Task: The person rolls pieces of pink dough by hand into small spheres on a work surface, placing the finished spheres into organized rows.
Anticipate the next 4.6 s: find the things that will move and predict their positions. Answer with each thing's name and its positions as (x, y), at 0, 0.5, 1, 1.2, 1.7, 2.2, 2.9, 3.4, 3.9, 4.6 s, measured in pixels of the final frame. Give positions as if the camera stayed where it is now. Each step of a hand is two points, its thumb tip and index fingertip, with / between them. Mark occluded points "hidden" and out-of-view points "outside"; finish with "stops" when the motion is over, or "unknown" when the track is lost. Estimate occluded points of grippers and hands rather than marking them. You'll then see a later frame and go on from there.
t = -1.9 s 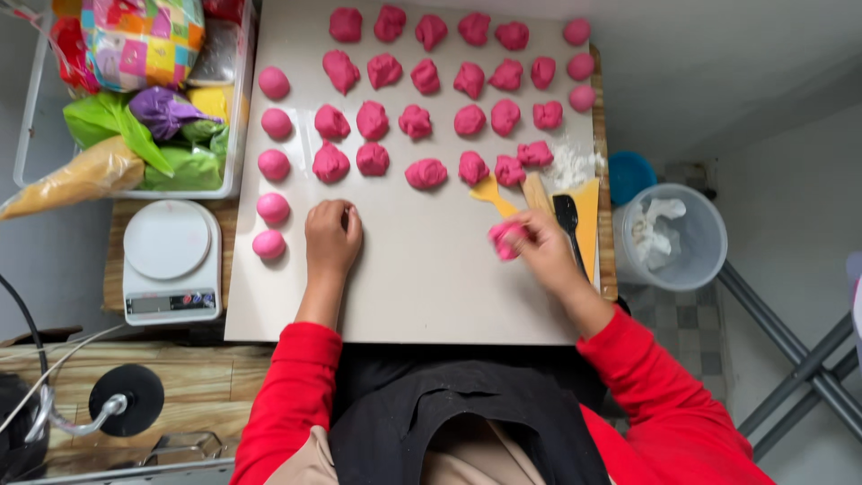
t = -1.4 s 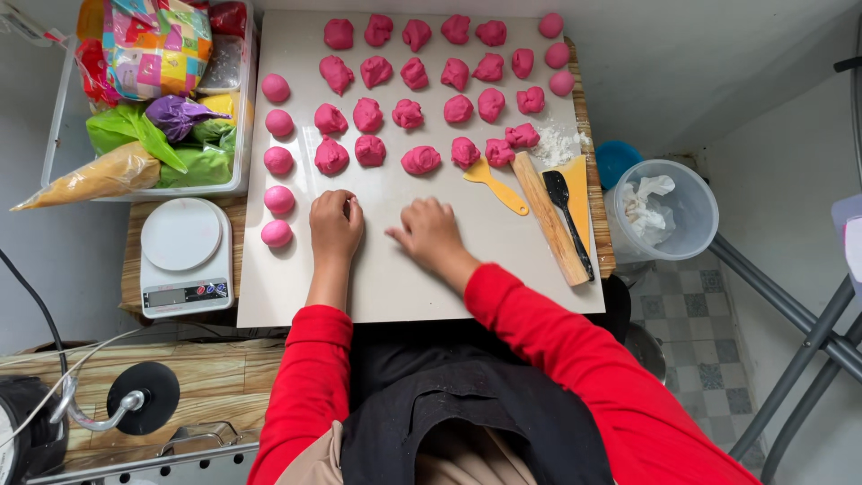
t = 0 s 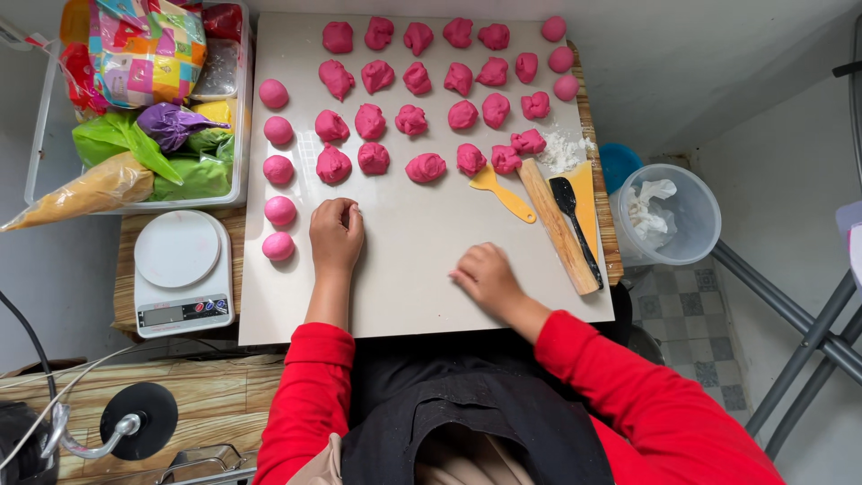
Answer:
pink dough piece: hidden hidden hidden hidden hidden (432, 235) (455, 269) (450, 264) (472, 263) (525, 142)
right hand: (449, 274)/(464, 277) (422, 265)/(433, 264) (414, 236)/(419, 233) (440, 279)/(440, 277) (420, 263)/(417, 260) (425, 238)/(422, 225) (443, 272)/(440, 243) (441, 268)/(436, 236) (454, 280)/(476, 221) (522, 153)/(532, 110)

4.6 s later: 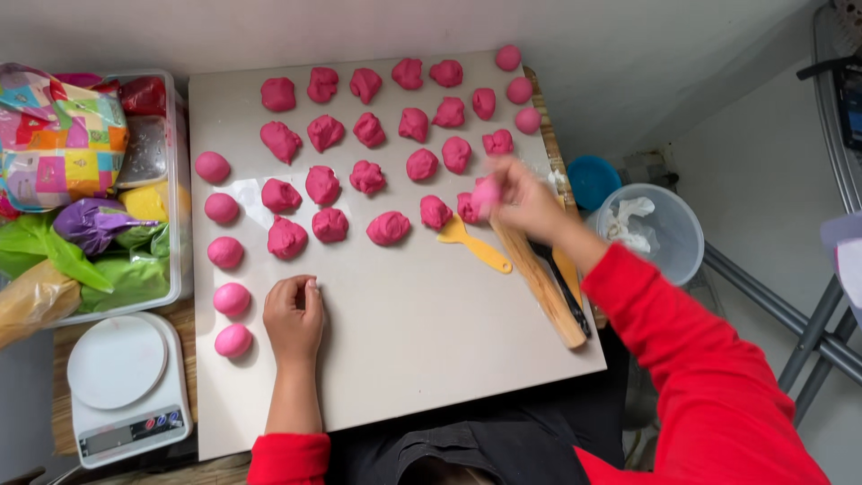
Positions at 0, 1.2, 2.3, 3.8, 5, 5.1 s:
pink dough piece: (486, 197) (481, 64) stops
pink dough piece: (483, 102) (477, 100) (433, 338) hidden hidden hidden
left hand: (308, 281)/(314, 284) (307, 270)/(314, 273) (341, 312)/(330, 292) (323, 368)/(309, 348) (326, 359)/(313, 341) (325, 359)/(313, 342)
right hand: (484, 212)/(489, 164) (470, 108)/(467, 93) (412, 307)/(422, 299) (403, 287)/(418, 282) (390, 320)/(396, 317) (404, 355)/(408, 354)

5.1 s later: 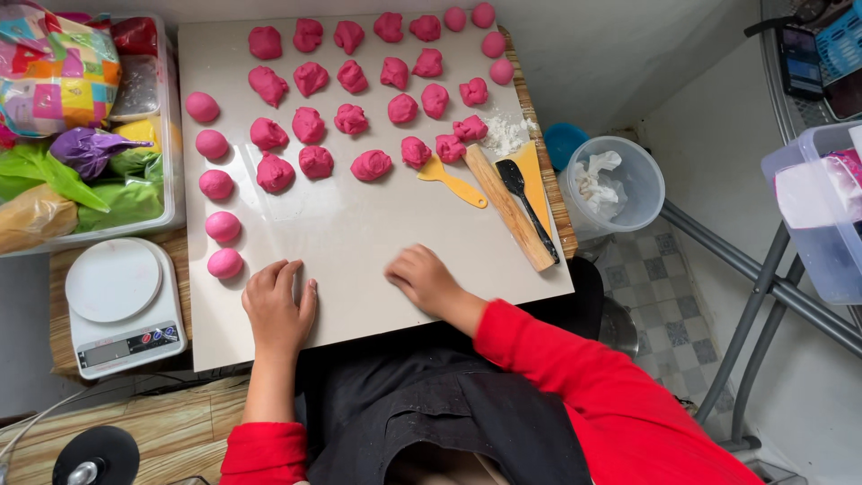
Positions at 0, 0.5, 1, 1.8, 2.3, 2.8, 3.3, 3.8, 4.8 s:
pink dough piece: hidden hidden hidden (429, 265) (421, 253) (393, 225) (405, 213) (430, 228) (422, 256)
right hand: (384, 277)/(388, 276) (387, 223)/(395, 220) (405, 200)/(402, 193) (415, 267)/(410, 254) (411, 254)/(403, 246) (384, 234)/(379, 222) (393, 224)/(390, 208) (412, 228)/(409, 215) (412, 258)/(404, 248)

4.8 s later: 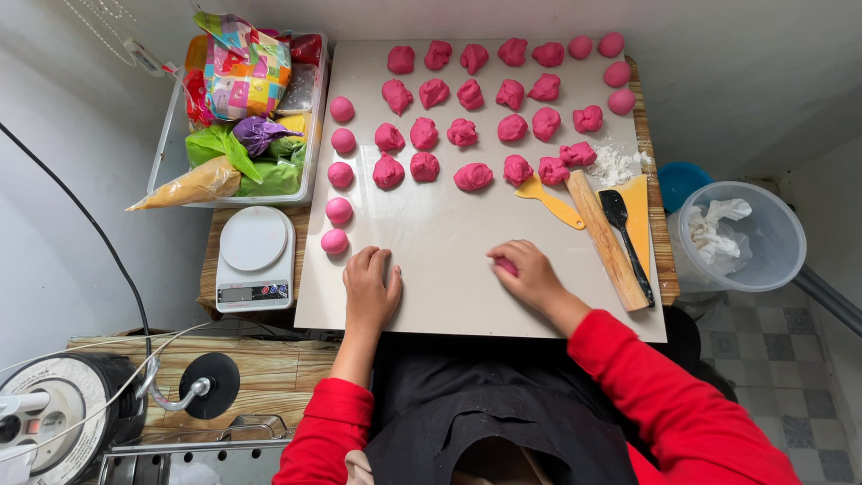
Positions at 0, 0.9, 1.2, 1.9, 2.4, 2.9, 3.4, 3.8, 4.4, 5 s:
pink dough piece: (506, 267) (509, 262) (523, 254) (580, 73) stops
pink dough piece: (587, 120) (587, 120) (587, 120) (587, 120) (580, 116) (520, 262) (522, 266) (522, 266) hidden hidden
right hand: (496, 267)/(490, 256) (496, 283)/(518, 220) (512, 270)/(509, 236) (572, 82)/(575, 57) (576, 126)/(578, 117) (516, 264)/(516, 246) (591, 169)/(608, 160) (566, 224)/(570, 223) (461, 273)/(457, 259) (476, 286)/(491, 287)

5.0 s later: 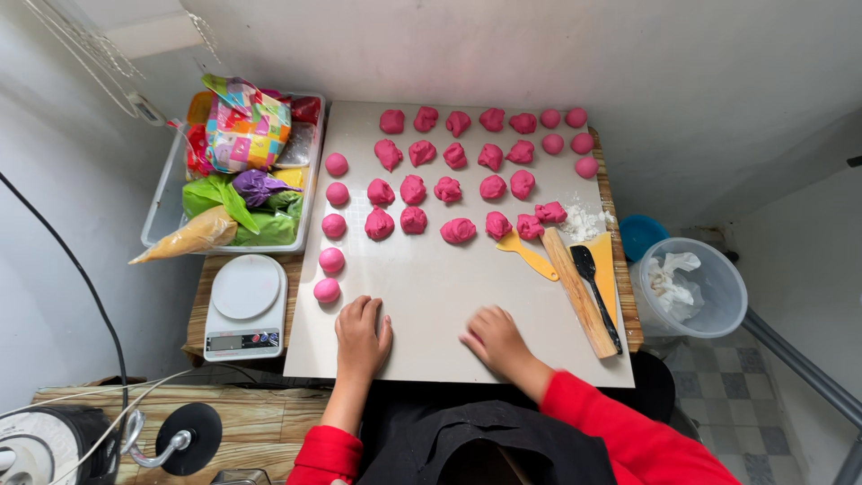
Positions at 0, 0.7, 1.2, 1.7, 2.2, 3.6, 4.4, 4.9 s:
pink dough piece: hidden (515, 351) hidden hidden hidden (496, 289) (491, 294) (488, 297)
right hand: (460, 337)/(475, 337) (493, 351)/(509, 350) (472, 331)/(486, 335) (465, 296)/(474, 295) (469, 286)/(481, 287) (480, 284)/(488, 284) (464, 288)/(463, 284) (468, 300)/(470, 285)

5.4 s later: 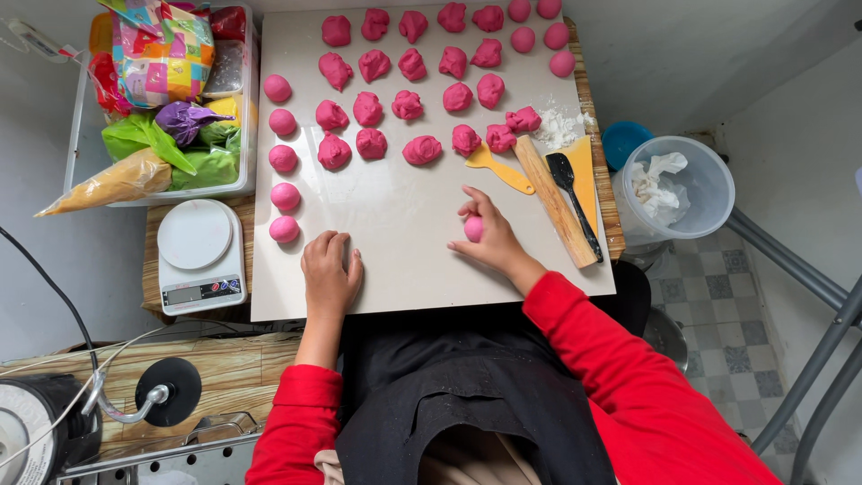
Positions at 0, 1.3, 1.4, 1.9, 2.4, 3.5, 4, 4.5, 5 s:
pink dough piece: (474, 228) (526, 64) stops
pink dough piece: (488, 18) (488, 18) (488, 18) (483, 15) (501, 140) hidden (480, 249) hidden hidden
right hand: (451, 246)/(466, 189) (524, 75)/(523, 35) (533, 41)/(524, 28) (486, 19)/(485, 13) (497, 123)/(500, 142) (437, 195)/(457, 199) (463, 250)/(474, 247) (443, 250)/(452, 250) (426, 212)/(432, 203)

